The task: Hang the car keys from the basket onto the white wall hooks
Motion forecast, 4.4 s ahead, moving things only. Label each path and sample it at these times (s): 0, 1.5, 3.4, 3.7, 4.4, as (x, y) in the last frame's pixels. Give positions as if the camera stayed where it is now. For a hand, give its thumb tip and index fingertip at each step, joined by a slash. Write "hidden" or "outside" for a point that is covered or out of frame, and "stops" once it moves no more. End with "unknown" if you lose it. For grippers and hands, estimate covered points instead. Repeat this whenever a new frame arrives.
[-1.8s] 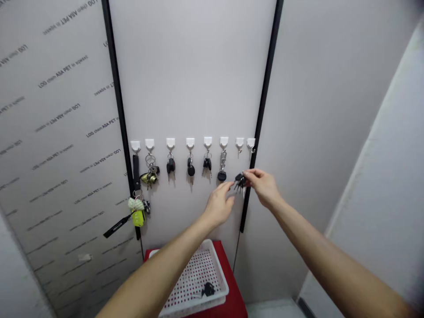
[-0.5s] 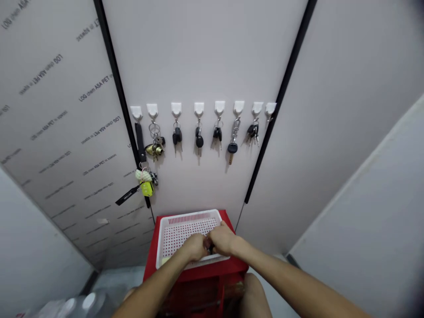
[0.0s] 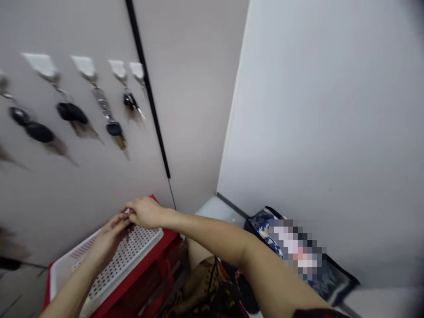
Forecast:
keys with large black fobs: (73, 113) (73, 113) (77, 113) (80, 100) outside
bunch of small black and silver keys: (131, 102) (131, 102) (131, 102) (127, 104) (109, 105)
small black car key set: (128, 215) (126, 82) (97, 13) hidden hidden
left hand: (134, 220)/(135, 216) (149, 125)/(145, 114) (87, 117)/(85, 117) (88, 97)/(95, 102) outside/(10, 66)
right hand: (130, 217)/(122, 215) (150, 92)/(145, 92) (126, 53)/(131, 70) (101, 92)/(106, 98) (73, 94)/(85, 103)

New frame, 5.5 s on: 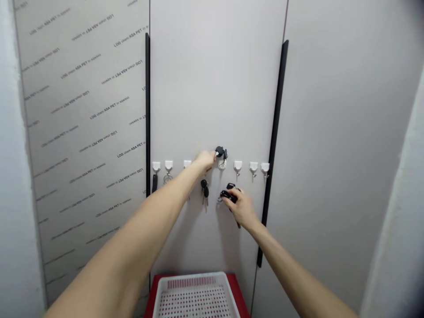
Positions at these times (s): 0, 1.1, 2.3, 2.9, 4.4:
keychain with neon green charm and black strap: (154, 183) (154, 183) (154, 183) (133, 231) outside
bunch of brass keys on rings: (168, 178) (168, 178) (168, 178) (159, 194) (195, 299)
black-headed keys on small ring: (187, 186) (187, 186) (185, 149) hidden hidden
black-headed keys on large ring: (205, 189) (205, 189) (194, 297) hidden hidden
keys with large black fobs: hidden (200, 279) (157, 310) stops
car keys with silver clip: (229, 198) (209, 298) hidden hidden hidden
right hand: (225, 197)/(224, 195) (214, 215)/(213, 214) (200, 288)/(202, 297) (165, 183)/(167, 185) (205, 310)/outside

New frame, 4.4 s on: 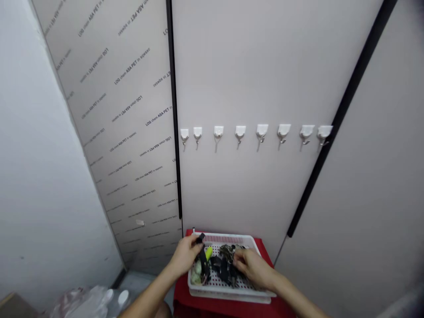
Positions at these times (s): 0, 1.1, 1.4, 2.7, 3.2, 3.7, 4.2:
keychain with neon green charm and black strap: (201, 263) (200, 265) (200, 264) (208, 229) (212, 225) (175, 234) (177, 196)
left hand: (203, 245)/(205, 248) (210, 189)/(215, 213) (199, 242)/(196, 248) (210, 253)/(211, 246) (190, 239)/(194, 237) (187, 197)/(187, 195) (178, 144)/(174, 140)
right hand: (237, 262)/(239, 270) (226, 191)/(229, 215) (212, 252)/(208, 247) (209, 222)/(206, 220) (215, 216)/(214, 219) (180, 205)/(177, 203) (177, 168)/(179, 165)

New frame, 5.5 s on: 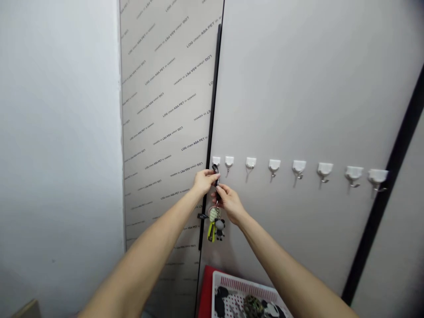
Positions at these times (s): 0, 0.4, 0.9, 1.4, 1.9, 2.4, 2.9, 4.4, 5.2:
bunch of brass keys on rings: (252, 306) (252, 306) (252, 306) (252, 306) (264, 317) outside (275, 302) (226, 187) (224, 186)
left hand: (219, 176)/(216, 175) (217, 185)/(215, 188) (210, 210)/(210, 200) outside outside outside/(253, 313) (265, 277)/(267, 280) (231, 209)/(232, 196) outside
right hand: (217, 187)/(214, 186) (214, 194)/(212, 195) (229, 245)/(223, 238) outside (266, 300)/(260, 303) (265, 312)/(261, 312) (272, 281)/(269, 276) (246, 196)/(241, 190) outside

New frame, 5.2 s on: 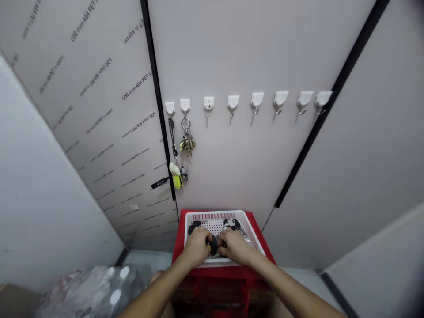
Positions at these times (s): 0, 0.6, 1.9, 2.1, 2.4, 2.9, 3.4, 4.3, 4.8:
black-headed keys on small ring: (213, 244) (212, 225) (208, 133) stops
black-headed keys on large ring: hidden hidden hidden hidden hidden (224, 244) (221, 232) (222, 206) (232, 121)
left hand: (207, 246)/(212, 242) (212, 221)/(214, 223) (204, 129)/(205, 122) (207, 176)/(208, 167) (226, 239)/(224, 227) (224, 238)/(224, 236) (223, 225)/(224, 226) (224, 195)/(224, 192) (232, 125)/(236, 116)
right hand: (221, 250)/(219, 248) (218, 223)/(214, 222) (213, 122)/(209, 123) (221, 165)/(216, 163) (237, 236)/(235, 230) (237, 240)/(238, 233) (232, 231)/(226, 224) (229, 196)/(223, 201) (239, 110)/(235, 112)

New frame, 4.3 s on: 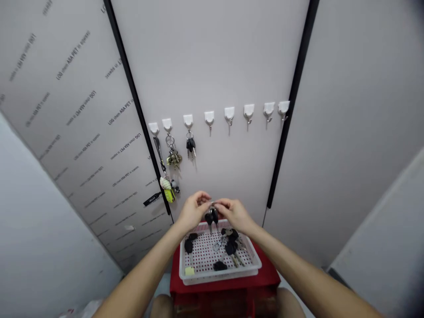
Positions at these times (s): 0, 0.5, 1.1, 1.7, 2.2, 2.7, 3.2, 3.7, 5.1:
black-headed keys on large ring: (211, 216) (210, 135) (210, 144) stops
car keys with silver clip: (230, 247) (230, 247) (230, 247) (230, 247) (221, 249) (220, 242) (219, 218) (230, 142) (230, 149)
bunch of small black and silver keys: (233, 235) (233, 235) (233, 235) (233, 235) (233, 235) (233, 235) (233, 235) (233, 235) (225, 239)
left hand: (211, 204)/(211, 201) (209, 139)/(212, 131) (208, 144)/(211, 134) (209, 197)/(211, 185) (211, 249)/(213, 242) (206, 231)/(209, 229) (215, 201)/(216, 196) (231, 152)/(231, 138) (217, 248)/(217, 236)
right hand: (215, 205)/(211, 210) (213, 126)/(211, 128) (214, 131)/(212, 128) (222, 184)/(218, 180) (229, 249)/(222, 247) (230, 241)/(222, 239) (219, 203)/(216, 206) (229, 130)/(229, 132) (226, 234)/(225, 237)

